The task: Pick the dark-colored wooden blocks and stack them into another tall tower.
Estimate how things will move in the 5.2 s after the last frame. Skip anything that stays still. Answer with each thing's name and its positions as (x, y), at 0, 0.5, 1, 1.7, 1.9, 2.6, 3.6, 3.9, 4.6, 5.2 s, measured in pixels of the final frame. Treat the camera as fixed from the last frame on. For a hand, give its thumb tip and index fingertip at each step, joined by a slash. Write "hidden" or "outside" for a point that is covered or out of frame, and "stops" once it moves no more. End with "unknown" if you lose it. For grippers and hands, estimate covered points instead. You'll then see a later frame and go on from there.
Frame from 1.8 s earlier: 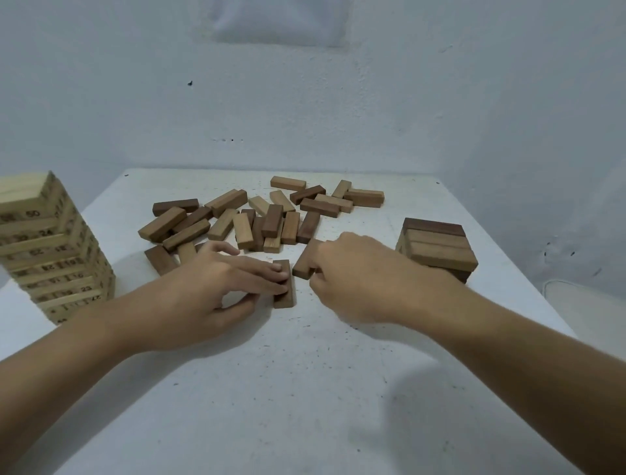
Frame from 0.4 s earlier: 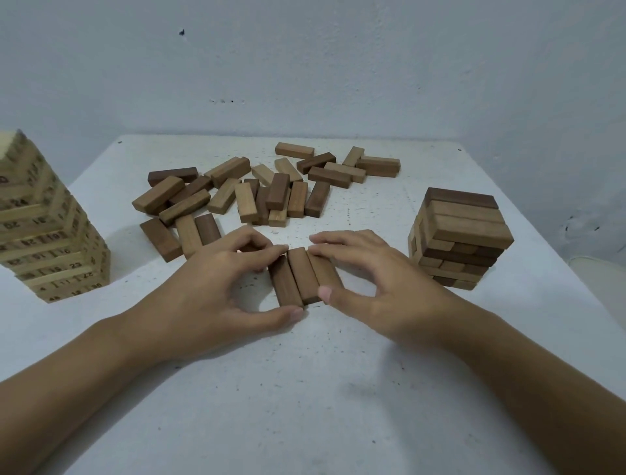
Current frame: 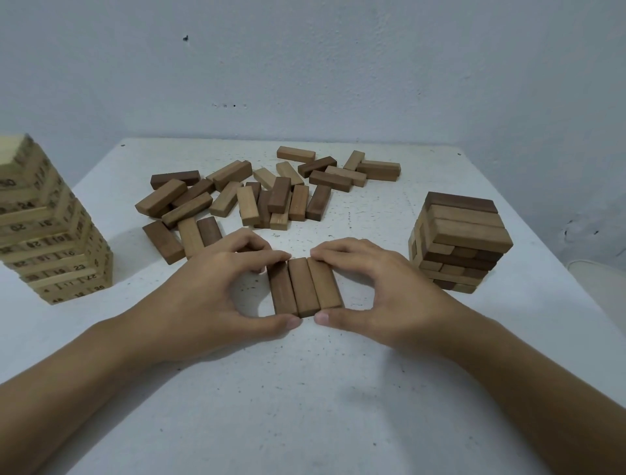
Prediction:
set of three brown wooden blocks: (304, 287) (306, 288) (306, 289) (298, 280) (303, 255) (479, 188) (482, 207) (478, 208) stops
left hand: (299, 328)/(300, 261) (304, 328)/(302, 264) (303, 330)/(300, 263) (297, 323)/(293, 246) (296, 303)/(298, 210) (465, 228)/(460, 178) (471, 233)/(444, 176) (456, 233)/(467, 182) (454, 236)/(470, 192) (447, 238)/(460, 195)
right hand: (313, 316)/(307, 249) (308, 321)/(302, 253) (314, 323)/(303, 255) (306, 323)/(300, 247) (311, 302)/(312, 214) (477, 228)/(476, 171) (530, 223)/(517, 174) (502, 229)/(499, 185) (499, 231)/(502, 183) (494, 233)/(480, 194)

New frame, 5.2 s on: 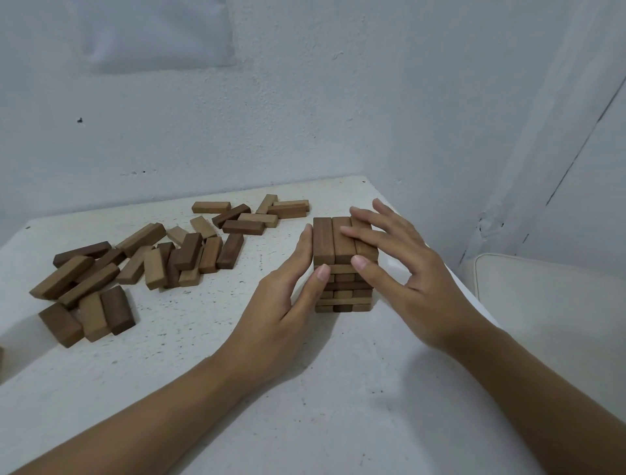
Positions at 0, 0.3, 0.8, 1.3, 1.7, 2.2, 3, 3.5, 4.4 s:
set of three brown wooden blocks: (343, 239) (343, 239) (344, 240) (344, 240) (344, 240) (346, 234) (342, 217) stops
dark wooden block tower: (343, 279) (343, 279) (343, 279) (343, 279) (344, 279) (347, 273) (344, 252) (341, 250) (340, 249)
left hand: (323, 269)/(331, 228) (320, 267)/(325, 227) (326, 273)/(324, 229) (322, 310)/(305, 257) (324, 311)/(328, 274) (326, 306)/(331, 269) (328, 289)/(323, 253) (328, 285)/(327, 250) (276, 315)/(273, 309)
right hand: (358, 257)/(344, 226) (358, 259)/(344, 226) (358, 260)/(348, 222) (365, 302)/(375, 234) (360, 308)/(344, 262) (358, 299)/(342, 260) (355, 278)/(341, 250) (353, 277)/(343, 246) (327, 308)/(345, 321)

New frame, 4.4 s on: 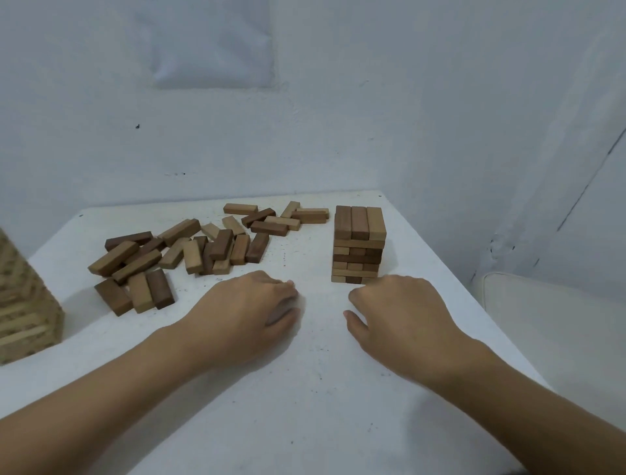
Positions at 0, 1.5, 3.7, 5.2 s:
set of three wooden blocks (brown, tan, dark): (141, 292) (184, 317) (238, 306) (233, 299)
left hand: (301, 300)/(295, 299) (173, 356)/(192, 331) (216, 332)/(230, 298) (218, 328)/(234, 287)
right hand: (345, 300)/(359, 314) (249, 310)/(226, 302) (252, 321)/(254, 279) (240, 323)/(235, 284)

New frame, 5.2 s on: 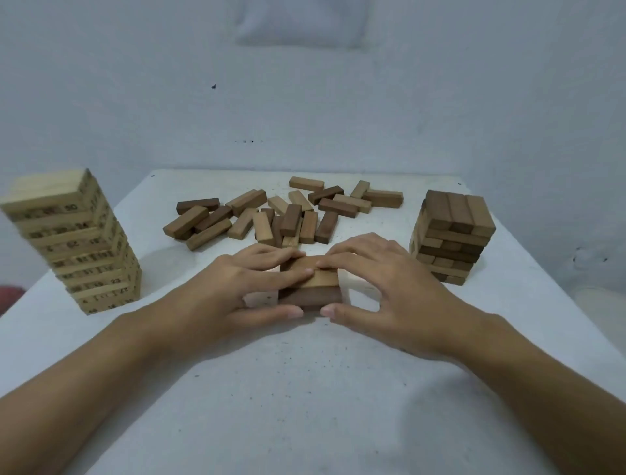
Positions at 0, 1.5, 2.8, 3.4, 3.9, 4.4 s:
set of three wooden blocks (brown, tan, dark): (313, 279) (466, 196) (457, 202) (460, 200) (465, 197) (465, 197)
left hand: (297, 308)/(312, 266) (478, 212)/(456, 158) (438, 222)/(432, 186) (448, 223)/(436, 181) (421, 159)/(432, 150) (264, 250)/(270, 221)
right hand: (321, 307)/(314, 264) (507, 199)/(503, 164) (485, 225)/(495, 188) (487, 223)/(499, 184) (471, 216)/(455, 191) (320, 244)/(305, 221)

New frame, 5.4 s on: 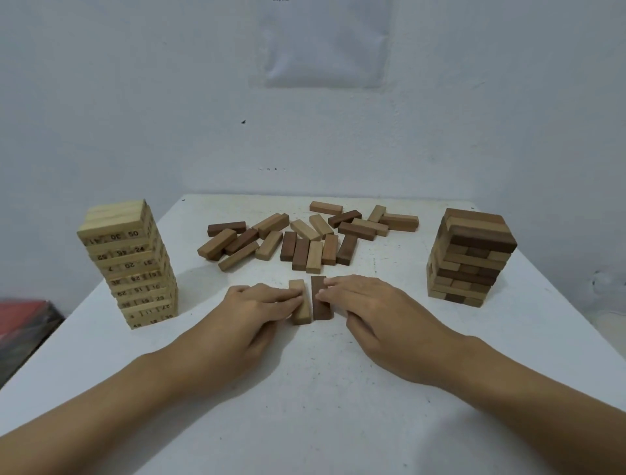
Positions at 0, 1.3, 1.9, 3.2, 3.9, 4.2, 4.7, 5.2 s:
set of three wooden blocks (two tan, one dark): (302, 300) (323, 315) (324, 314) (325, 320) (329, 321) (342, 300) (454, 210) (493, 206)
left hand: (278, 316)/(308, 301) (303, 332)/(325, 321) (314, 352)/(298, 282) (321, 354)/(312, 300) (327, 357)/(318, 301) (335, 340)/(332, 268) (442, 248)/(450, 183) (490, 229)/(480, 196)
right hand: (348, 309)/(318, 294) (356, 329)/(327, 314) (345, 344)/(331, 312) (337, 348)/(326, 293) (334, 352)/(327, 299) (353, 337)/(345, 276) (453, 249)/(453, 187) (496, 231)/(491, 189)

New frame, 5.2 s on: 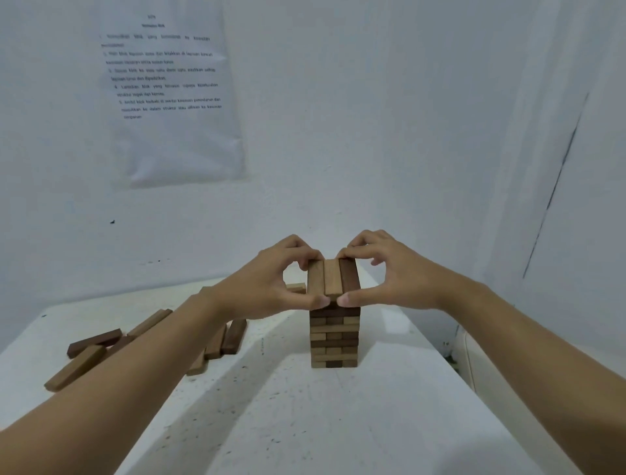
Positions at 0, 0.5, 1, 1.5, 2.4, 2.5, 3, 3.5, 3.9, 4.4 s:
set of three wooden blocks (two tan, one dark): (333, 278) (335, 288) stops
left hand: (330, 301)/(326, 269) (333, 312)/(327, 268) (329, 306)/(307, 269) (322, 315)/(314, 277) (315, 311)/(322, 286) (315, 312)/(322, 287) (315, 311)/(315, 288) (308, 302)/(304, 272) (235, 320)/(239, 327) (130, 364)/(130, 338)
right hand: (338, 301)/(333, 261) (341, 302)/(334, 260) (360, 303)/(362, 271) (355, 305)/(354, 274) (357, 307)/(345, 283) (357, 306)/(344, 283) (356, 307)/(343, 282) (377, 300)/(366, 290) (295, 356)/(292, 362) (174, 380)/(167, 366)

